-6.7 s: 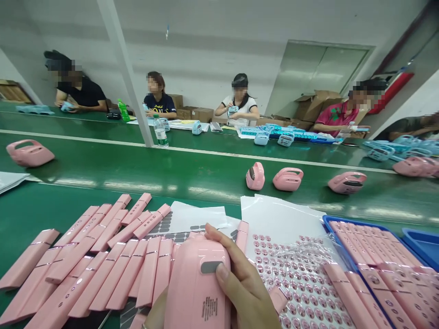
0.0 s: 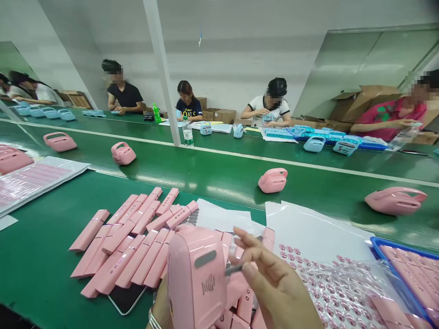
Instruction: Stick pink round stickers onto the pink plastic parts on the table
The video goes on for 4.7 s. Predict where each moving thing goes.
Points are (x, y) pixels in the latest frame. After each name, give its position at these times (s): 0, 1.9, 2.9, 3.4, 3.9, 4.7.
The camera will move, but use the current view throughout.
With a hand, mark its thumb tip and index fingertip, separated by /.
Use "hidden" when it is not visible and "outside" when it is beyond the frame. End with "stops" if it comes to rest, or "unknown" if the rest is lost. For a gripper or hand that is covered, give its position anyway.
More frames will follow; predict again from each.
pink toy speaker with handle: hidden (225, 192) (273, 184) stops
long pink plastic microphone shell: hidden hidden (294, 296) (273, 297) (253, 299) (277, 318)
right hand: (239, 262)/(237, 266) (308, 315)/(296, 300) (336, 298)/(319, 312) (304, 254)/(293, 236) (303, 251)/(296, 233) (304, 285)/(314, 268)

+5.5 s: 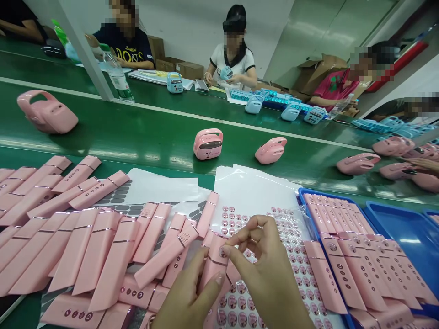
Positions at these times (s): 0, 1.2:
long pink plastic microphone shell: (214, 277) (296, 284)
round pink sticker: (224, 251) (294, 256)
right hand: (232, 242)/(242, 229) (271, 200)/(271, 193)

